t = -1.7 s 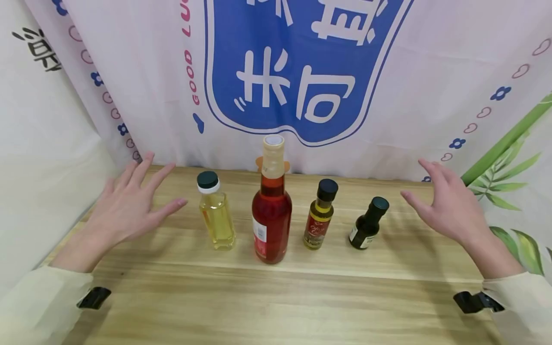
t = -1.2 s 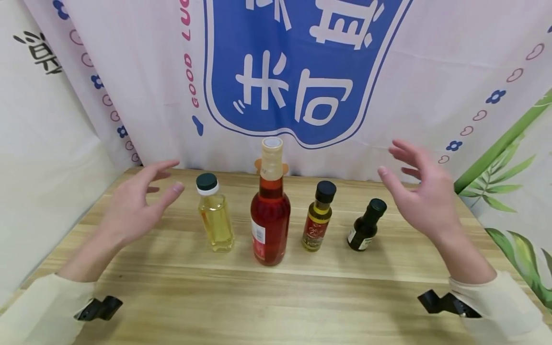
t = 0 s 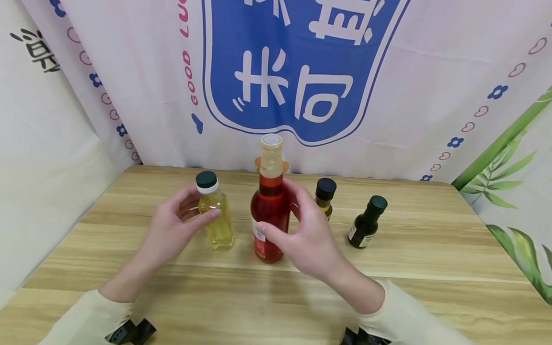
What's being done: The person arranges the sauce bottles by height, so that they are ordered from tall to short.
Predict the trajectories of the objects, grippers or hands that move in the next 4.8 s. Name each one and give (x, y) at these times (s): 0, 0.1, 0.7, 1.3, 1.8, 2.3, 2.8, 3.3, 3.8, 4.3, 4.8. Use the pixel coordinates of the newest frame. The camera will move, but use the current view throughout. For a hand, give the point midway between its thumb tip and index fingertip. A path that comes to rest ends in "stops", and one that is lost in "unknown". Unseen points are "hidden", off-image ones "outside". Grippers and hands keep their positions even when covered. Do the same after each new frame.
tall red bottle with cream top: (270, 212) (270, 212) (270, 212) (270, 212) (270, 212) (270, 212) (270, 210) (272, 209) (270, 205) (267, 198) (261, 185)
right hand: (261, 200) (260, 202) (261, 207) (260, 208) (260, 208) (260, 208) (259, 209) (260, 208) (258, 203) (254, 194) (249, 181)

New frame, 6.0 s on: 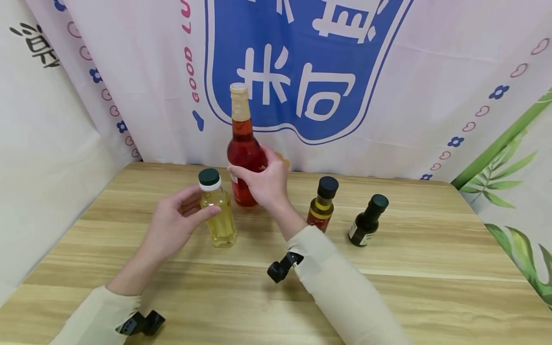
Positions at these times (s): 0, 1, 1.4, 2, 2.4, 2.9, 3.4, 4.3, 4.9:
right hand: (235, 153) (232, 146) (230, 147) (230, 150) (230, 150) (230, 151) (231, 151) (236, 133) (258, 101)

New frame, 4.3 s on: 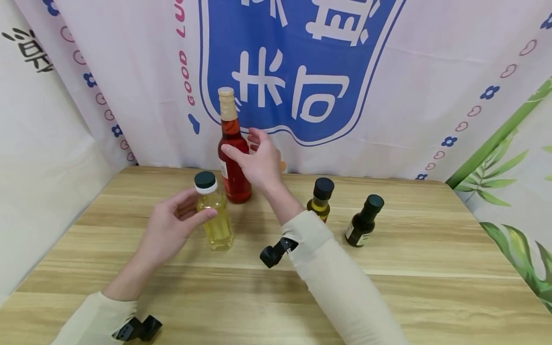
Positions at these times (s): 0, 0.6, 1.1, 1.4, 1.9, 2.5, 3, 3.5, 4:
right hand: (232, 135) (253, 103) (307, 108) (342, 130) (370, 173) (361, 206) (354, 216) stops

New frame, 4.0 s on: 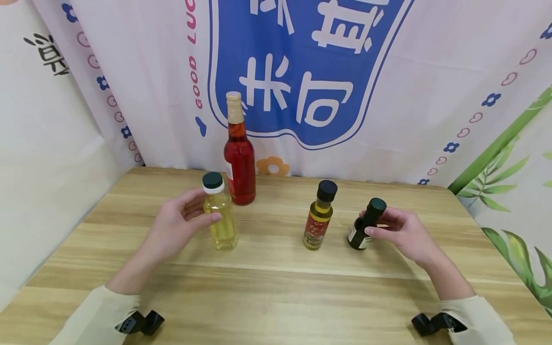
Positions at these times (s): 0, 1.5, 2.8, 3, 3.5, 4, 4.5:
clear pale yellow oil bottle with green cap: (220, 213) (220, 213) (220, 211) (220, 211) (221, 212) (234, 198) (255, 184)
left hand: (212, 202) (212, 200) (213, 201) (212, 201) (213, 198) (227, 183) (248, 170)

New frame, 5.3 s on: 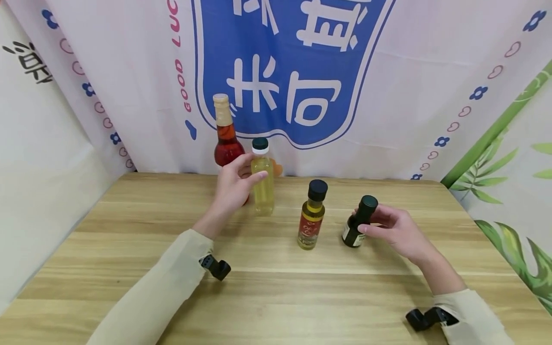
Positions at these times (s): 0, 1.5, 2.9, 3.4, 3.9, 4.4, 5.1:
left hand: (257, 162) (262, 162) (264, 162) (262, 160) (255, 159) (277, 180) (309, 207)

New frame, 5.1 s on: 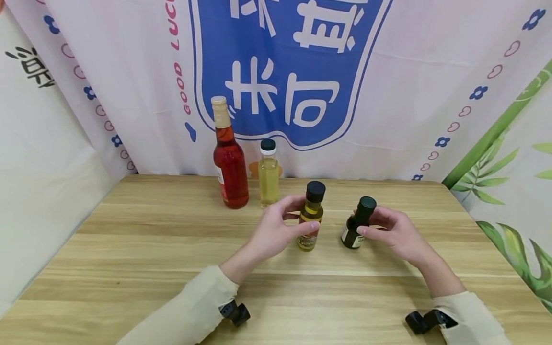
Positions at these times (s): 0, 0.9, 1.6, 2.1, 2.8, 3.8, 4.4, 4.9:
small oil bottle with red label and black cap: (310, 218) (310, 218) (310, 218) (308, 215) (308, 193) (305, 184) stops
left hand: (307, 209) (306, 208) (307, 209) (305, 203) (305, 181) (302, 173) stops

